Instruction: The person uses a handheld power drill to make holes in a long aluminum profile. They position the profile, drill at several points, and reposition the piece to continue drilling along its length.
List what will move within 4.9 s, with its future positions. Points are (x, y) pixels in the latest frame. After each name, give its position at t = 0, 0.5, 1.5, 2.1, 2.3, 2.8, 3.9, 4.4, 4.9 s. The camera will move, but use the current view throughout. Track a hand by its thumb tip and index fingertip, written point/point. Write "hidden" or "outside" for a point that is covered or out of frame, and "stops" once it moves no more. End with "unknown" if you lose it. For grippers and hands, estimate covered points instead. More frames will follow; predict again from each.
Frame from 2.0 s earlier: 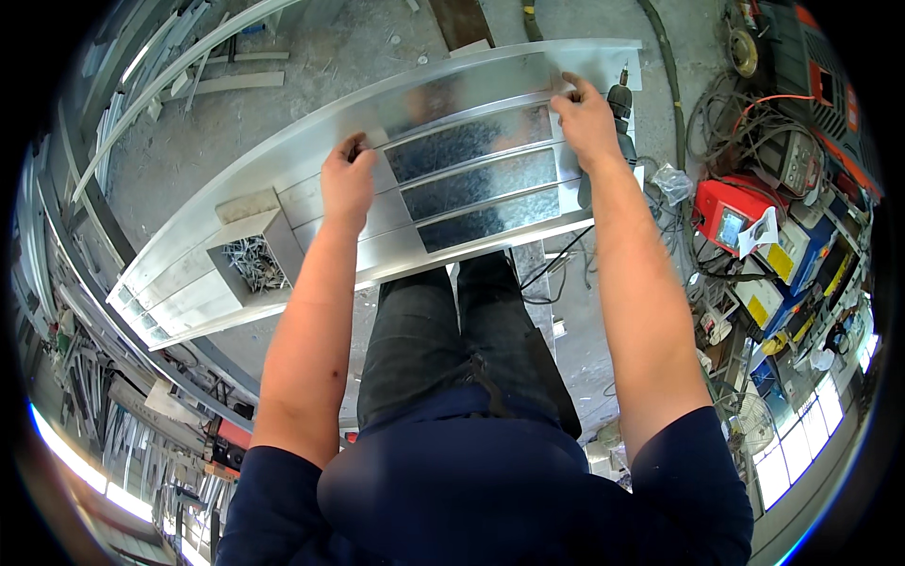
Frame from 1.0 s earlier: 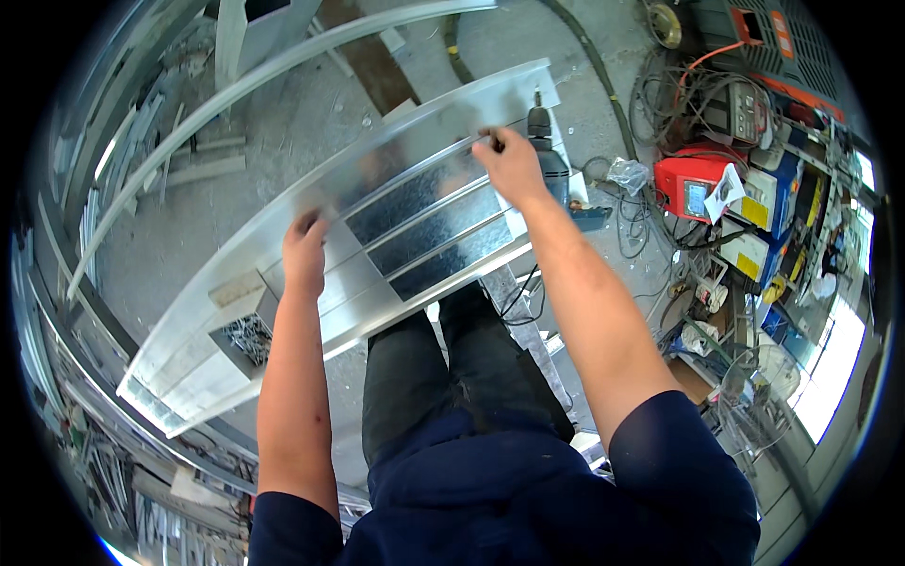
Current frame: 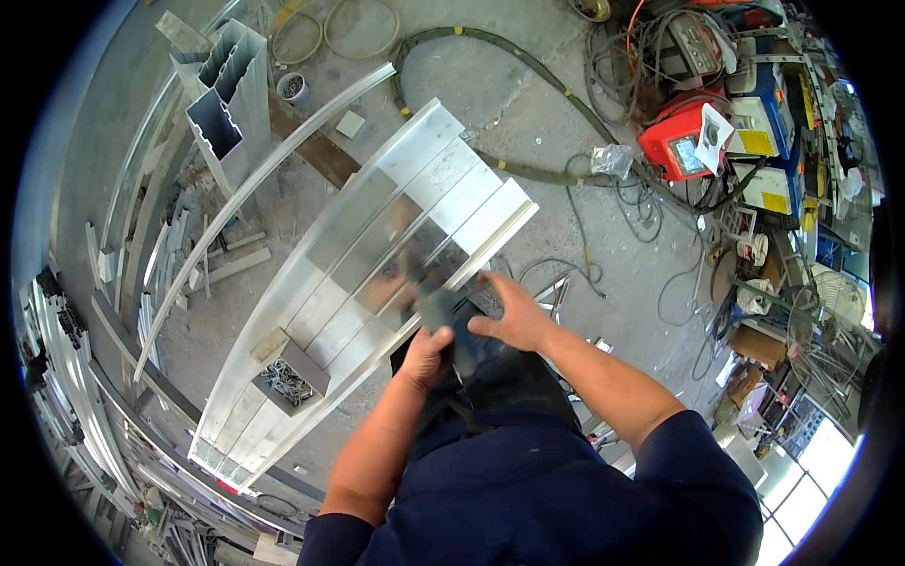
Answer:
dark teal corded power drill: (444, 317) (398, 370) (490, 347) hidden hidden hidden (371, 493) (368, 463) (425, 456)
left hand: (444, 329)/(459, 308) (378, 372)/(419, 362) (428, 377)/(427, 366) (436, 495)/(433, 486) (440, 533)/(438, 524) (440, 529)/(441, 520) (363, 502)/(364, 477) (358, 474)/(352, 446) (430, 473)/(407, 454)

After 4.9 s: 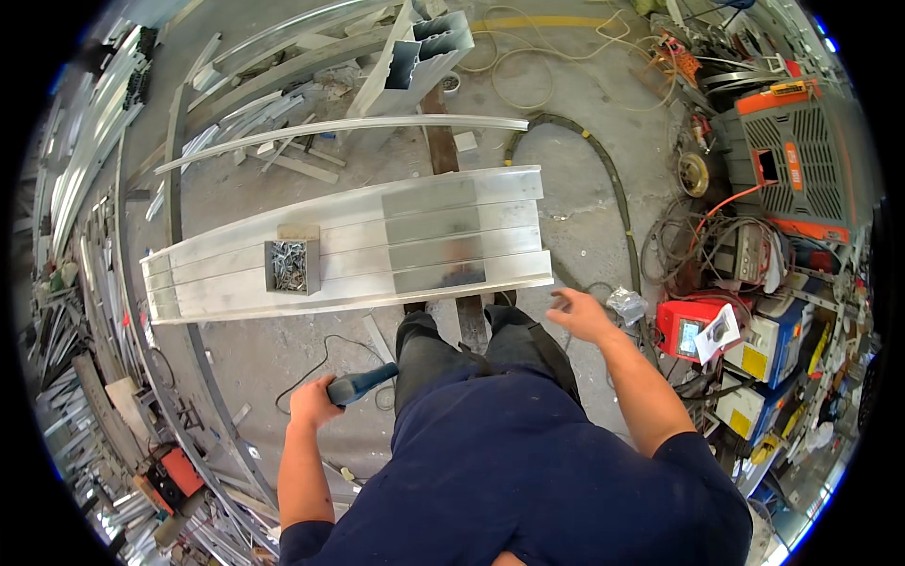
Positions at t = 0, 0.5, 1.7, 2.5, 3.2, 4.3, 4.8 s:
dark teal corded power drill: (355, 386) (416, 371) (623, 263) (613, 279) (597, 276) (496, 290) (494, 291)
left hand: (340, 409)/(336, 382) (392, 380)/(402, 352) (428, 401)/(418, 405) (317, 428)/(322, 430) (341, 360)/(336, 363) (501, 282)/(497, 293) (498, 288)/(491, 301)
right hand: (549, 316)/(553, 296) (444, 397)/(419, 351) (646, 306)/(635, 292) (625, 312)/(618, 301) (606, 309)/(600, 296) (516, 332)/(519, 295) (515, 336)/(519, 299)

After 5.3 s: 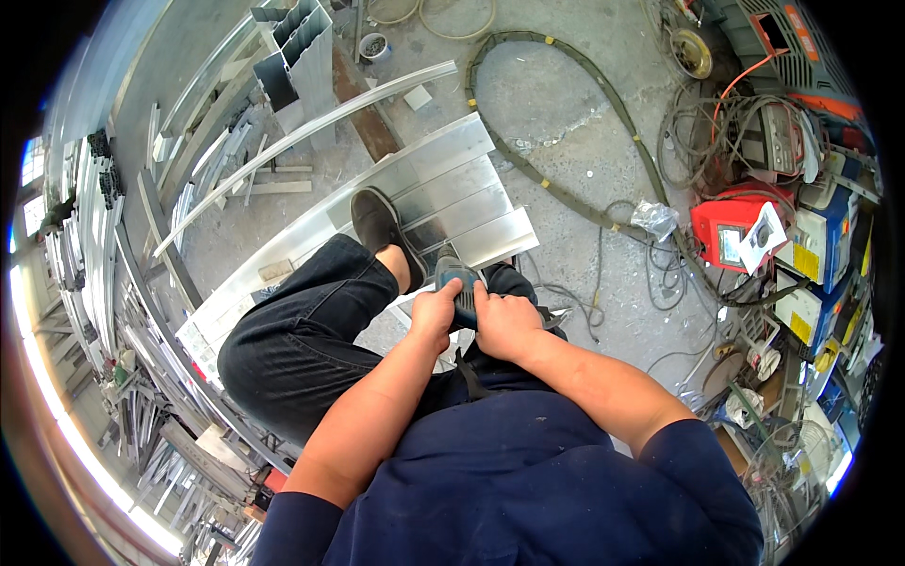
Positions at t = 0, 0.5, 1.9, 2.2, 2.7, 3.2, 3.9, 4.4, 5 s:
dark teal corded power drill: (457, 284) (456, 284) (445, 275) (439, 277) (439, 267) (435, 263) (433, 261) (425, 258) (426, 257)
left hand: (456, 278)/(458, 293) (456, 280)/(459, 294) (443, 274)/(446, 287) (435, 274)/(438, 288) (437, 266)/(440, 280) (433, 262)/(434, 280) (423, 256)/(427, 277) (414, 249)/(417, 263) (416, 248)/(417, 264)
right hand: (488, 327)/(484, 286) (490, 325)/(485, 284) (473, 324)/(472, 277) (466, 324)/(464, 280) (465, 319)/(465, 273) (461, 313)/(461, 269) (453, 309)/(454, 265) (439, 301)/(444, 256) (440, 300)/(447, 258)

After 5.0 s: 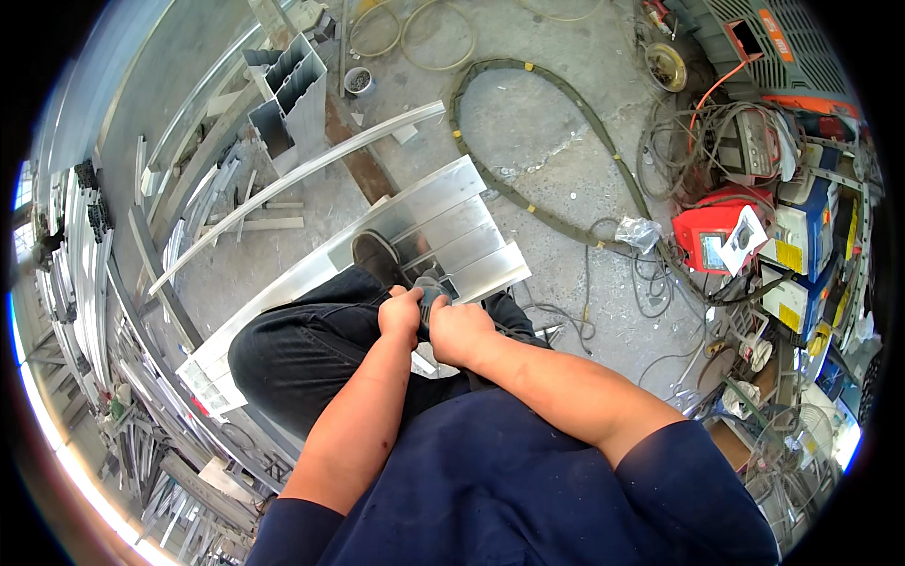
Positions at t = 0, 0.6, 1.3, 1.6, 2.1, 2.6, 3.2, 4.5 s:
right hand: (446, 337)/(448, 297) (447, 338)/(449, 298) (448, 337)/(450, 298) (449, 337)/(451, 298) (447, 338)/(450, 298) (449, 337)/(449, 297) (450, 336)/(451, 296) (465, 327)/(457, 290)

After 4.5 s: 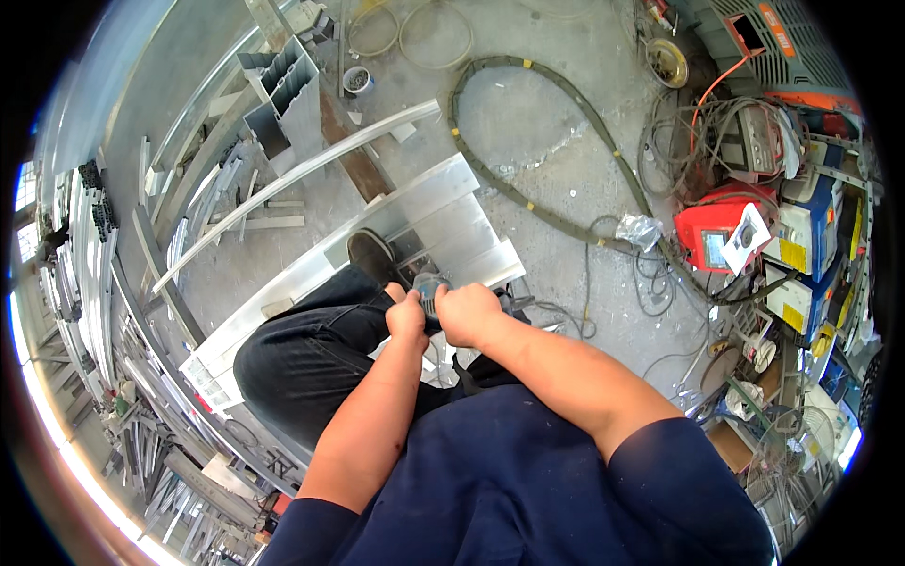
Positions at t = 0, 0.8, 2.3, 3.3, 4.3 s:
dark teal corded power drill: (428, 294) (443, 323) (441, 317) stops
left hand: (414, 288)/(421, 298) (428, 316)/(432, 335) (429, 309)/(424, 326) stops
right hand: (456, 325)/(449, 288) (467, 361)/(466, 321) (460, 358)/(463, 319) stops

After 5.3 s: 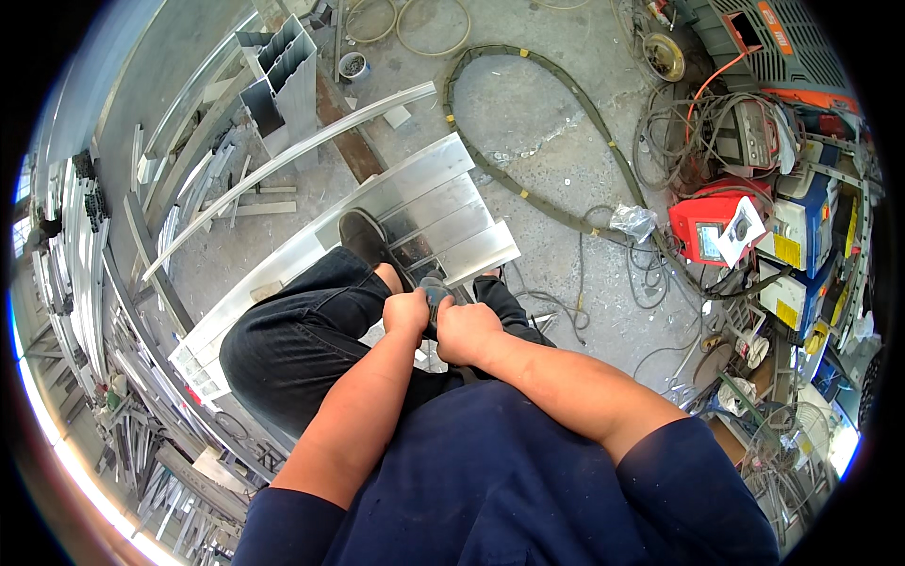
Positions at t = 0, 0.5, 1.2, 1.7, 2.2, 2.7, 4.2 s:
dark teal corded power drill: (433, 297) (434, 296) (434, 293) (434, 296) (433, 296) (435, 294) (402, 239)
left hand: (420, 290)/(418, 308) (420, 288)/(419, 308) (421, 286)/(419, 303) (420, 288)/(418, 304) (419, 288)/(418, 303) (421, 287)/(421, 303) (389, 235)/(387, 255)
right hand: (452, 340)/(455, 299) (454, 339)/(457, 300) (456, 333)/(458, 299) (456, 332)/(458, 299) (457, 333)/(457, 296) (460, 329)/(461, 298) (408, 287)/(430, 242)

